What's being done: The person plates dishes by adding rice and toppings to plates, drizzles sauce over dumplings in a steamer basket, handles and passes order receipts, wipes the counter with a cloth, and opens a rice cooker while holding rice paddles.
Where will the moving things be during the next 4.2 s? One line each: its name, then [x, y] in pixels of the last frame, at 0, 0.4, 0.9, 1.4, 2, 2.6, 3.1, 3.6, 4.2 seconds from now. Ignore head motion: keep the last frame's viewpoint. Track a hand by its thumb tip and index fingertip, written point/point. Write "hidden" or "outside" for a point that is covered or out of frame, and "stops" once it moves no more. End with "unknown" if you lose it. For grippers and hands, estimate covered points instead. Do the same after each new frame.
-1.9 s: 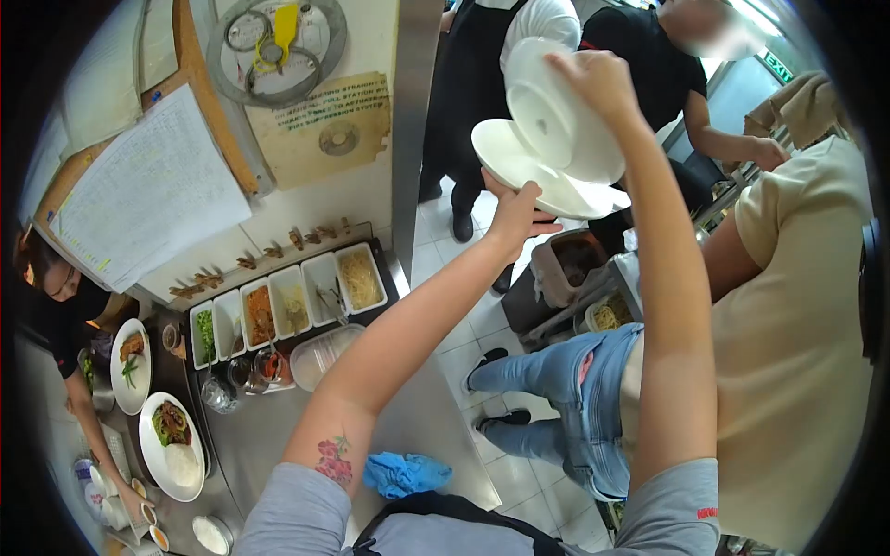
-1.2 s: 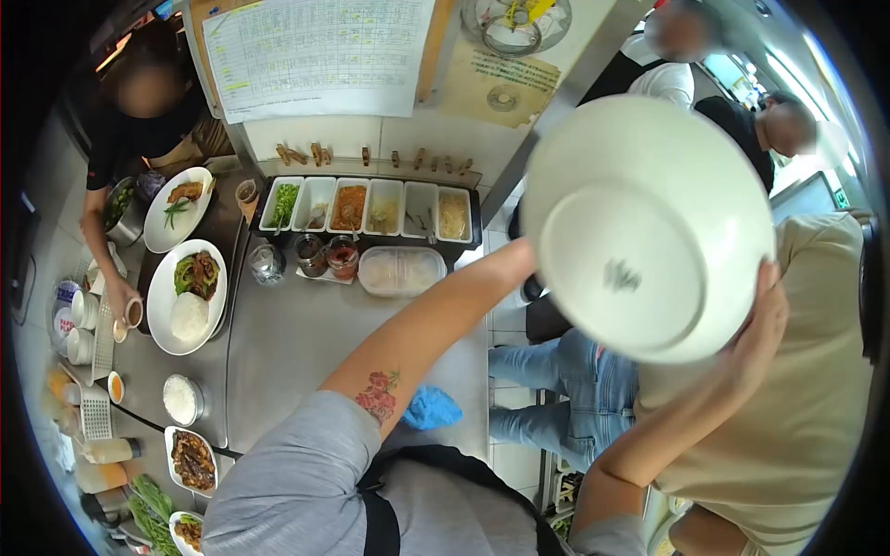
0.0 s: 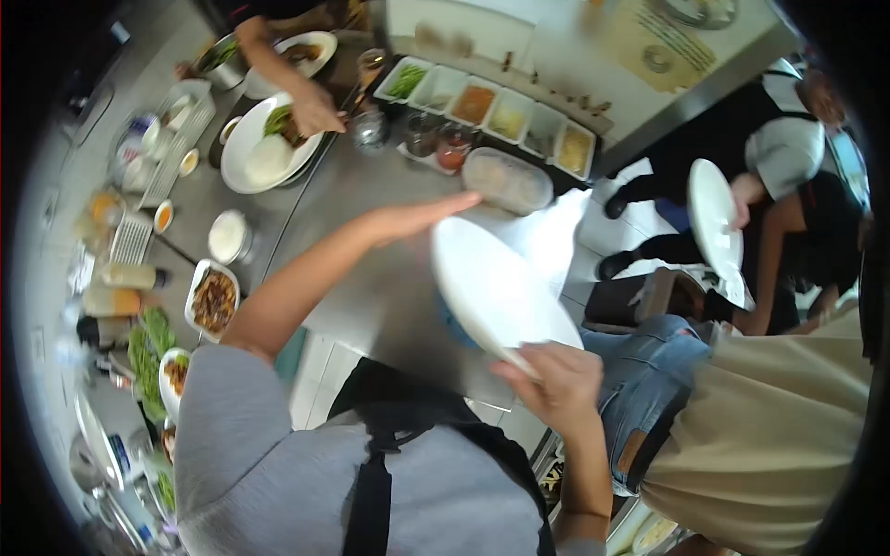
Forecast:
large white serving plate: [503, 296] [374, 267] [360, 260] stops
small metal rice bowl: [231, 236] [231, 236] [231, 236] [231, 236] [235, 232] [348, 284] [361, 280] [362, 277] [289, 275]
left hand: [476, 200]/[475, 216] [313, 252]/[318, 242] [160, 386]/[147, 382] [155, 424]/[140, 424] [236, 259]/[222, 212] [301, 324]/[284, 247] [348, 313]/[357, 296] [355, 295]/[357, 280] [282, 305]/[276, 284]
right hand: [498, 366]/[517, 356] [387, 345]/[376, 332] [322, 353]/[305, 332] [259, 369]/[249, 363] [242, 320]/[240, 312] [349, 282]/[359, 258] [366, 297]/[364, 275] [375, 269]/[364, 261] [343, 281]/[357, 271]

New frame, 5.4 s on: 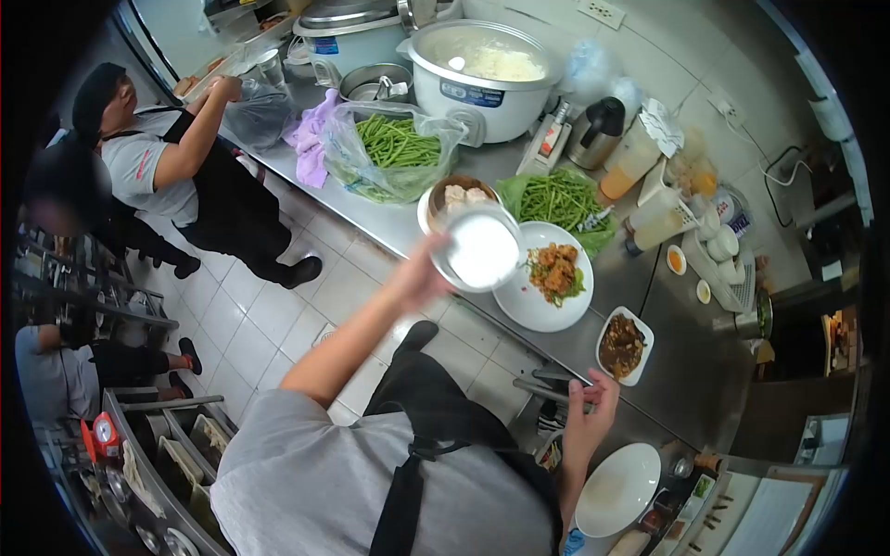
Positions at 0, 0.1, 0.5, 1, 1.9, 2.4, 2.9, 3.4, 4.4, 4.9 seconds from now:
small metal rice bowl: [480, 250] [397, 150] hidden hidden hidden hidden hidden hidden hidden hidden
round white plate for fried topping: [545, 277] [545, 277] [545, 277] [544, 284] [673, 470] [665, 473] [664, 482] [664, 495] [663, 518] [667, 524]
left hand: [444, 233]/[463, 237] [361, 143]/[378, 144] [341, 66]/[315, 67] [505, 286]/[514, 277] [707, 455]/[704, 455] [701, 460]/[700, 462] [702, 478]/[702, 484] [694, 490]/[698, 502] [682, 503]/[688, 518] [684, 507]/[691, 525]
right hand: [575, 384]/[592, 374] [549, 362]/[563, 352] [546, 319]/[560, 318] [534, 327]/[541, 327] [643, 526]/[650, 524] [639, 505]/[637, 511] [651, 506]/[647, 511] [646, 509]/[643, 514] [647, 512]/[646, 516] [642, 519]/[642, 523]

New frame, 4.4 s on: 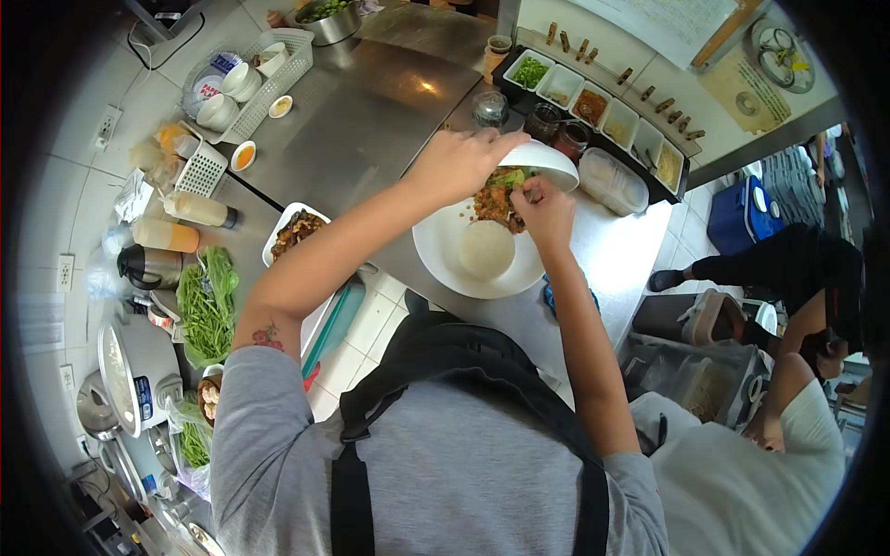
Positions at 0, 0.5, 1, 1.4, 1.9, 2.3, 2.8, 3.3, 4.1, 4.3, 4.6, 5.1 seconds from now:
round white plate for fried topping: [528, 165] [530, 170] [534, 172] [538, 161] [540, 152] [537, 143] [524, 134] [434, 60] [393, 27] stops
blue cloth: [552, 297] [552, 297] [552, 297] [552, 297] [552, 297] [552, 297] [552, 297] [552, 297] [590, 316] [571, 314] [531, 211] [572, 315]
left hand: [485, 154]/[520, 135] [479, 164]/[519, 145] [488, 166]/[525, 149] [487, 154]/[522, 134] [491, 139]/[523, 117] [484, 132]/[514, 111] [467, 126]/[501, 102] [375, 68]/[383, 62] [378, 40]/[373, 49] [388, 36]/[383, 46] [414, 56]/[396, 41] [428, 112]/[432, 100]
right hand: [517, 191]/[526, 190] [527, 200]/[535, 198] [528, 194]/[533, 188] [513, 195]/[508, 181] [509, 189]/[496, 169] [512, 198]/[504, 181] [502, 191]/[498, 184] [618, 303]/[648, 276] [594, 310]/[603, 316] [578, 313]/[592, 305] [454, 103]/[459, 96] [574, 311]/[584, 299]

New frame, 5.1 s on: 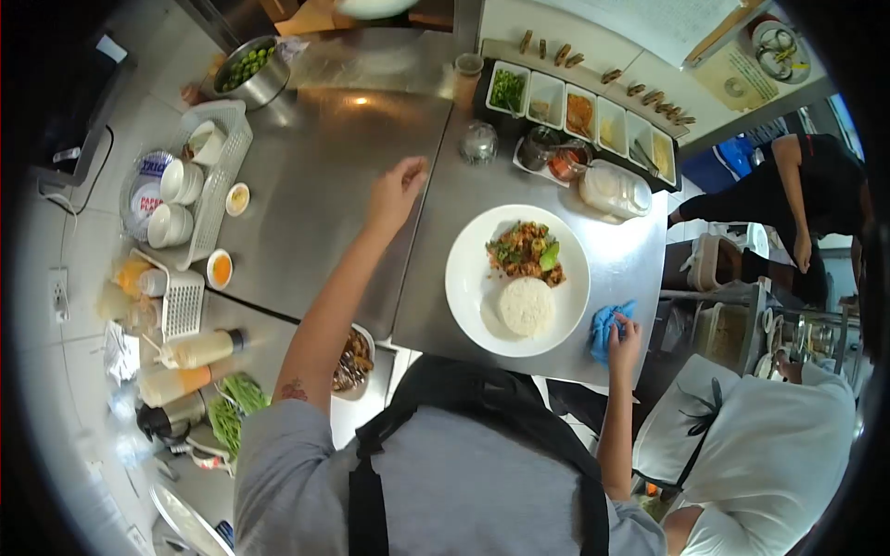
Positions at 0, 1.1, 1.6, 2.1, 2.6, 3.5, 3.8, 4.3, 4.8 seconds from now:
large white serving plate: [517, 279] [455, 248] [381, 169] [359, 141] stops
blue cloth: [609, 329] [623, 305] [623, 305] [623, 305] [623, 305] [623, 305] hidden hidden hidden
bamboo dumpling steamer on white plate: [304, 514] [304, 514] [304, 514] [303, 513] [303, 516] [245, 434] [319, 299] [484, 216] [484, 216]
left hand: [426, 178]/[424, 160] [373, 449]/[371, 437] [325, 516]/[334, 509] [329, 523]/[332, 516] [327, 533]/[321, 522] [247, 470]/[239, 455] [277, 330]/[286, 321] [393, 195]/[382, 164] unknown
right hand: [612, 328]/[618, 314] [511, 274]/[504, 263] [429, 191]/[426, 191] [448, 124]/[450, 120] [452, 103]/[452, 106] [449, 101]/[442, 101] [449, 175]/[447, 192] [523, 225]/[526, 217] [543, 184]/[543, 171]

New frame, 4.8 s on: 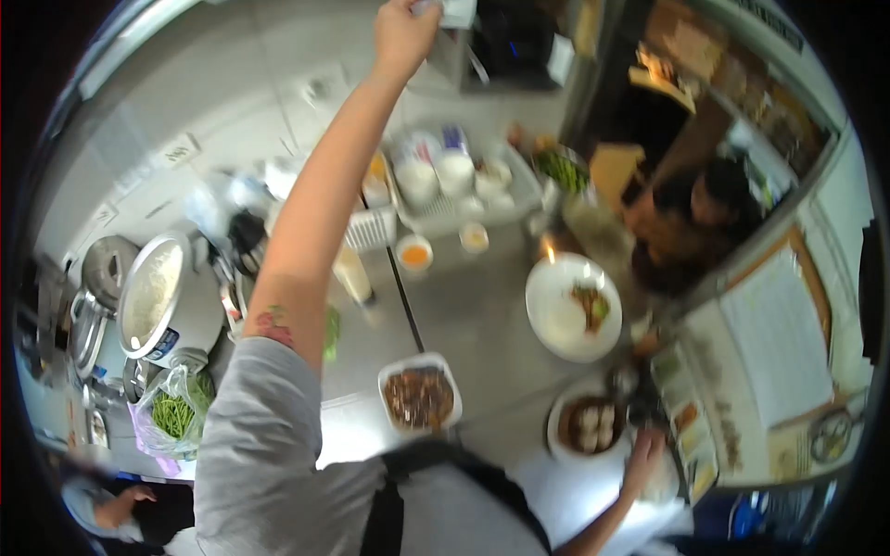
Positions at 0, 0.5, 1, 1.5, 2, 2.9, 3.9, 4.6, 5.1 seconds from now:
square white dish of brown stew: [419, 396] [419, 396] [419, 396] [419, 396] [419, 396] [419, 396] [419, 396] [438, 382] [448, 358]
paper order receipt: [448, 11] [485, 314] [483, 311] [483, 313] [484, 313] outside outside hidden hidden
left hand: [449, 24]/[440, 5] [471, 332]/[481, 313] [470, 332]/[478, 308] [470, 332]/[478, 308] [471, 335]/[479, 309] outside [371, 334]/[371, 336] [400, 368]/[397, 378] [411, 356]/[414, 359]
right hand: [640, 437]/[646, 430] [491, 329]/[494, 324] [477, 322]/[477, 319] [484, 322]/[485, 320] [482, 326]/[483, 323] [510, 392]/[514, 385] [507, 393]/[510, 387] [536, 378]/[539, 377] [548, 459]/[541, 468]

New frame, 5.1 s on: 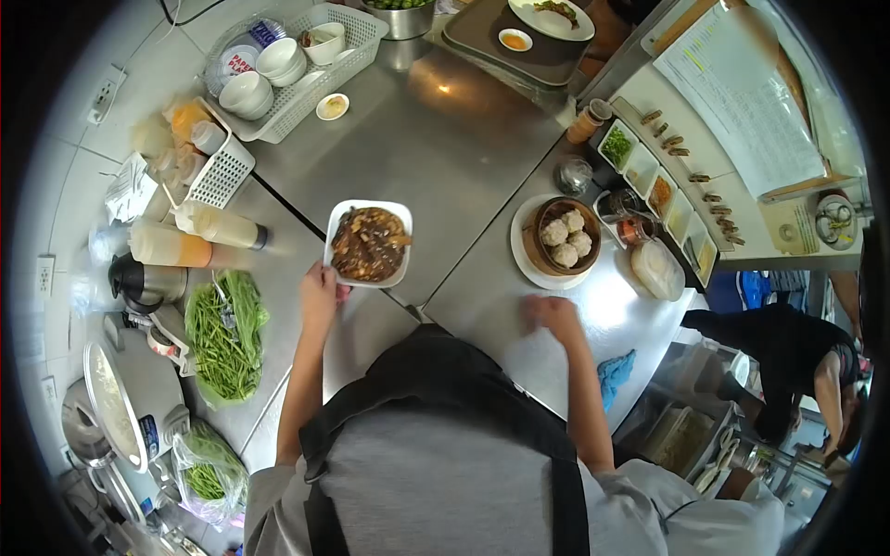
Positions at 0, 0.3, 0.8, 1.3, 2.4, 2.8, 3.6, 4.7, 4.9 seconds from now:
bamboo dumpling steamer on white plate: [562, 238] [548, 223] [478, 175] [472, 149] stops
square white dish of brown stew: [369, 243] [330, 283] stops
clear squeeze bottle: [188, 223] [188, 223] [188, 223] [188, 223] [331, 161] [390, 137] [427, 101] [437, 123] [421, 126]
wooden clothespin: hidden hidden hidden hidden [702, 177] [674, 140] [566, 174] [534, 180] [527, 178]
left hand: [329, 267]/[336, 267] [292, 304]/[289, 298] [453, 223]/[446, 211] [224, 252]/[192, 264] [347, 193]/[321, 162] [373, 158]/[379, 121] [399, 95]/[428, 79] [420, 123]/[449, 104] [404, 143]/[409, 109]
right hand: [534, 296]/[532, 307] [565, 263]/[581, 252] [495, 212]/[516, 197] [483, 200]/[511, 187] [689, 169]/[697, 165] [676, 135]/[679, 134] [585, 171]/[583, 171] [551, 173]/[553, 181] [549, 171]/[544, 182]

